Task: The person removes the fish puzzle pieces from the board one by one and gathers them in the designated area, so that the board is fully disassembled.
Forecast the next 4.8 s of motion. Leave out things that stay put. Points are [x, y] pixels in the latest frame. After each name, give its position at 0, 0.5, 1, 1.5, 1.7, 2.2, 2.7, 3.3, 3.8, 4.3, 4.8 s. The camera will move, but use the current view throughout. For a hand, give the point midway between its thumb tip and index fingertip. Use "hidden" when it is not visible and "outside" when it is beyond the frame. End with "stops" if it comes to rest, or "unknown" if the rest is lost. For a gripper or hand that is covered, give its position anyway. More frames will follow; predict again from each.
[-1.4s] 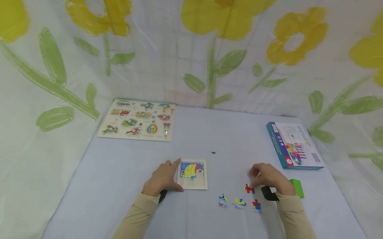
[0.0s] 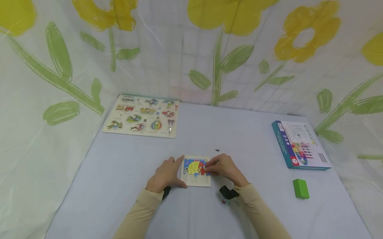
blue corner puzzle piece: [226, 202] [226, 202] [226, 202] [224, 202] [224, 203] [218, 202] [193, 174] [187, 176] [187, 180] stops
right hand: [203, 169] [202, 170] [204, 170] [222, 204] [222, 204] [218, 195] [193, 172] [184, 176] [189, 174] stops

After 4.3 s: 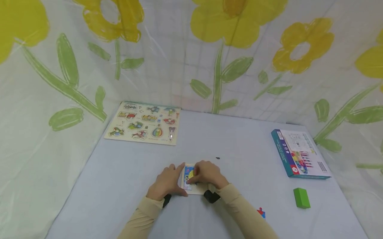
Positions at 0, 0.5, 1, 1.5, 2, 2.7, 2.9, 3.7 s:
yellow and blue puzzle piece: hidden hidden hidden hidden [243, 209] [235, 199] [216, 182] [195, 184]
right hand: [189, 181] [189, 180] [189, 179] [190, 180] [242, 206] [233, 200] [217, 185] [196, 184]

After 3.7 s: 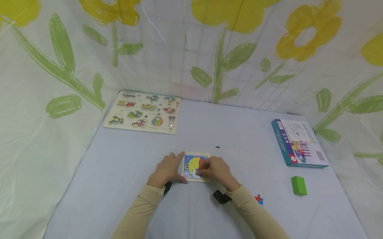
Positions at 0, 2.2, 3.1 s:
red and blue corner puzzle piece: [259, 200] hidden [220, 175]

